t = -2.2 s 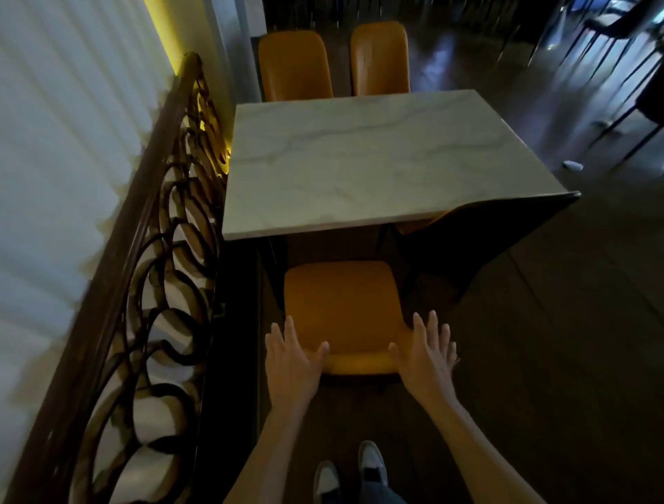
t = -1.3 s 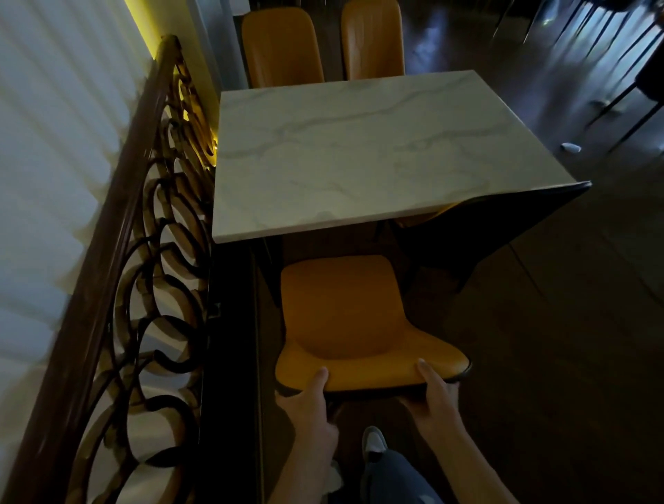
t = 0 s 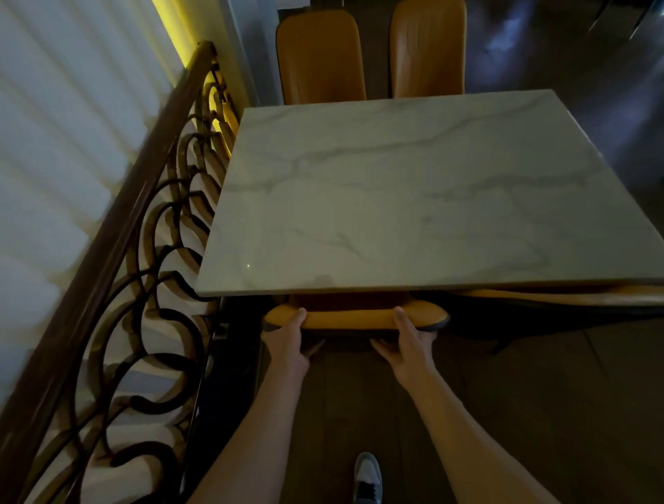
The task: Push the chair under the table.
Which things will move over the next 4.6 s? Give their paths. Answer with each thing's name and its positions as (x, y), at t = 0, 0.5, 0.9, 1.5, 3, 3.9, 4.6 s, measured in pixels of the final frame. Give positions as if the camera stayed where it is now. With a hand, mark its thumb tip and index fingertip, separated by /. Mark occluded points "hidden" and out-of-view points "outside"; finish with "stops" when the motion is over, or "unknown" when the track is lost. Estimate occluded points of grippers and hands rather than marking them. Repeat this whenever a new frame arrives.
orange chair with black back: (355, 317) (352, 299) (349, 302) (348, 308) hidden hidden hidden
left hand: (310, 310)/(283, 320) (308, 292)/(280, 303) (304, 297)/(276, 308) (301, 255)/(270, 240) outside outside outside
right hand: (391, 312)/(425, 315) (384, 293)/(418, 298) (384, 300)/(405, 302) (408, 256)/(450, 245) unknown

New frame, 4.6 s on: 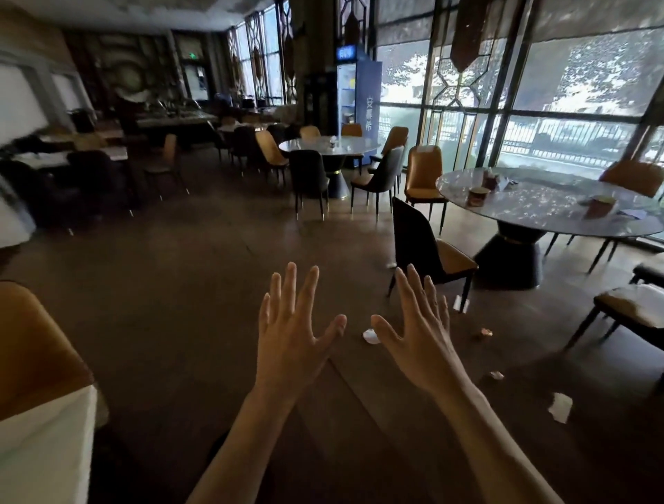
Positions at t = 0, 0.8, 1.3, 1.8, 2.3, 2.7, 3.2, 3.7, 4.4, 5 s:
left hand: (344, 316)/(312, 264) (270, 206)/(247, 184) (236, 183)/(215, 168) (198, 170)/(177, 158) (120, 167)/(97, 158) (52, 174)/(23, 166) outside outside outside outside
right hand: (374, 316)/(401, 265) (282, 201)/(291, 177) (246, 186)/(252, 165) (205, 171)/(208, 155) (132, 167)/(133, 152) (65, 172)/(61, 159) outside outside outside outside

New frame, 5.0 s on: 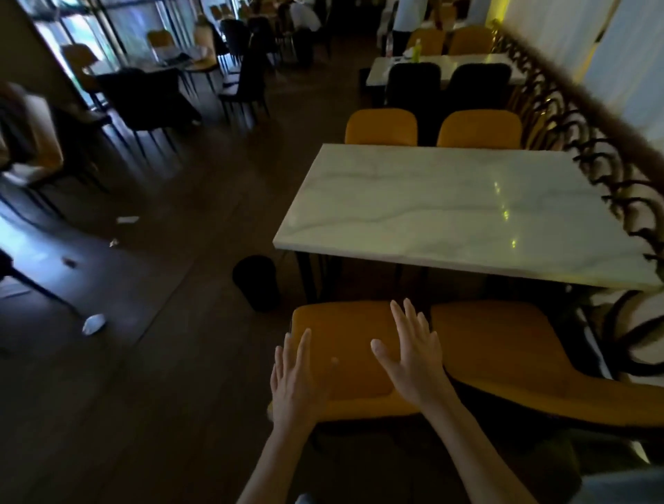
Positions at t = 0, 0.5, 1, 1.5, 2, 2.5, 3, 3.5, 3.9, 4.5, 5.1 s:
orange chair with black back: (351, 369) (351, 369) (355, 373) (353, 368) (348, 331) (350, 296) (355, 275) (356, 270) (358, 279) stops
left hand: (335, 359)/(305, 325) (318, 394)/(263, 414) (322, 396)/(275, 409) (316, 379)/(277, 389) (306, 323)/(276, 329) (312, 269)/(281, 278) (322, 238)/(298, 248) (325, 234)/(301, 245) (319, 220)/(295, 213) (366, 148)/(341, 108) (631, 206)/(575, 151)
right hand: (374, 338)/(393, 300) (407, 386)/(455, 369) (416, 389)/(432, 392) (408, 383)/(424, 384) (384, 337)/(398, 342) (381, 288)/(393, 295) (385, 253)/(394, 264) (390, 246)/(395, 259) (384, 234)/(414, 242) (393, 154)/(433, 122) (645, 203)/outside

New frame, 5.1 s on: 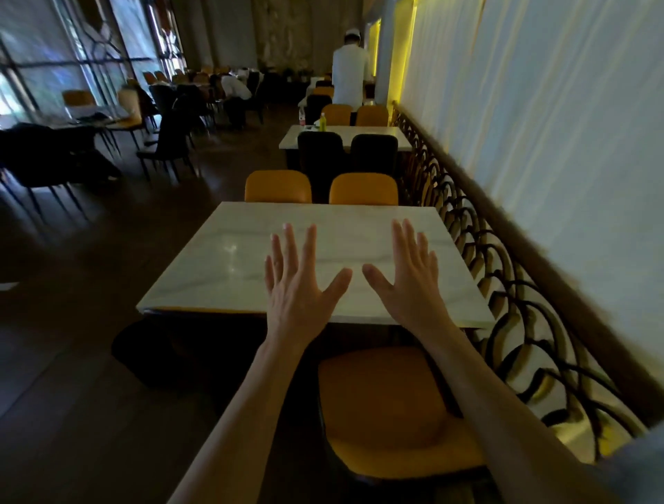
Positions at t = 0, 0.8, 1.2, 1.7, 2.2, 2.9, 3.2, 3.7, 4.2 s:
orange chair with black back: (399, 421) (399, 421) (399, 421) (400, 418) (397, 414) (380, 384) (378, 373) (383, 362) (384, 360)
left hand: (350, 267)/(308, 221) (417, 437)/(357, 410) (428, 461)/(357, 447) (424, 447)/(366, 475) (416, 439)/(359, 461) (368, 371)/(322, 382) (362, 341)/(320, 352) (363, 314)/(326, 326) (362, 311)/(325, 326)
right hand: (364, 264)/(396, 221) (481, 415)/(510, 384) (492, 451)/(522, 432) (494, 435)/(544, 427) (483, 434)/(519, 437) (430, 379)/(459, 378) (418, 349)/(446, 349) (414, 323)/(435, 326) (413, 321)/(433, 328)

